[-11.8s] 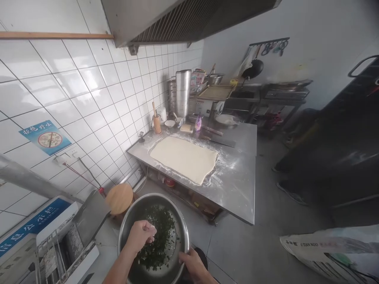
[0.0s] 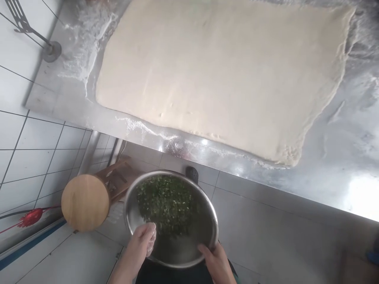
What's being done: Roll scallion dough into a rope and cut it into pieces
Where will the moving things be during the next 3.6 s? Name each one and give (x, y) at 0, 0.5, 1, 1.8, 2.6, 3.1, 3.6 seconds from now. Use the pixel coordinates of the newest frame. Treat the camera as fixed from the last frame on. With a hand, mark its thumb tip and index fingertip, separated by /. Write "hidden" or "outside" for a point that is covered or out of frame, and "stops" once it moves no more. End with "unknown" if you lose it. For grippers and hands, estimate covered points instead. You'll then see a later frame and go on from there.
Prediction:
steel bowl of chopped scallions: (171, 219) (164, 200) (165, 214) (166, 208) stops
left hand: (155, 221)/(151, 237) (160, 221)/(158, 236) (163, 219)/(165, 225) (165, 223)/(167, 235) (170, 232)/(170, 242) (172, 227)/(172, 241) (176, 218)/(180, 234)
right hand: (194, 232)/(192, 220) (188, 229)/(187, 222) (189, 237)/(188, 234) (186, 232)/(186, 230) (186, 230)/(185, 228) stops

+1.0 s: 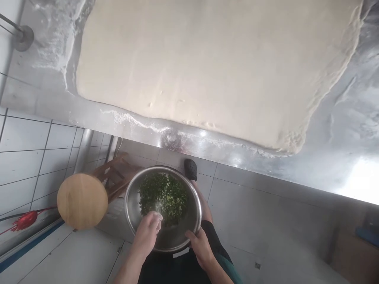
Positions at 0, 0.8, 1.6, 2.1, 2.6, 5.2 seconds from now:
steel bowl of chopped scallions: (163, 208) (163, 202) (163, 201) stops
left hand: (160, 214)/(163, 220) (162, 218)/(165, 230) (168, 227)/(168, 236) (169, 222)/(170, 236) (173, 212)/(178, 229) (153, 214)/(155, 218)
right hand: (187, 230)/(187, 227) (185, 225)/(185, 223) (184, 223)/(184, 221) (184, 224)/(184, 221) (184, 223)/(183, 219) (181, 221)/(181, 217)

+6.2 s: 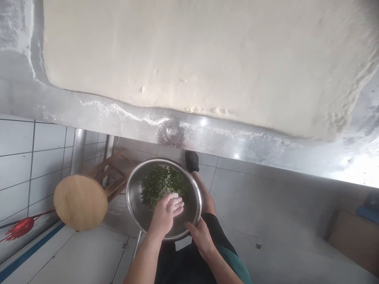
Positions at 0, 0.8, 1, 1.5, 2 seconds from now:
left hand: (174, 196)/(178, 196) (165, 200)/(170, 199) (164, 197)/(167, 200) (152, 203)/(153, 197) (161, 203)/(164, 196)

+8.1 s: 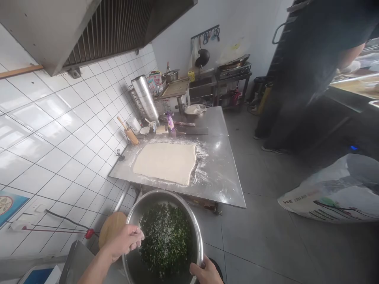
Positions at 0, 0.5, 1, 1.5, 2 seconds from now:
steel bowl of chopped scallions: (163, 239) (154, 242) (148, 240) (143, 239) (143, 241)
right hand: (191, 266)/(192, 263) (179, 265)/(181, 262) (169, 262)/(171, 259) (165, 263)/(167, 258) (164, 264)/(166, 260)

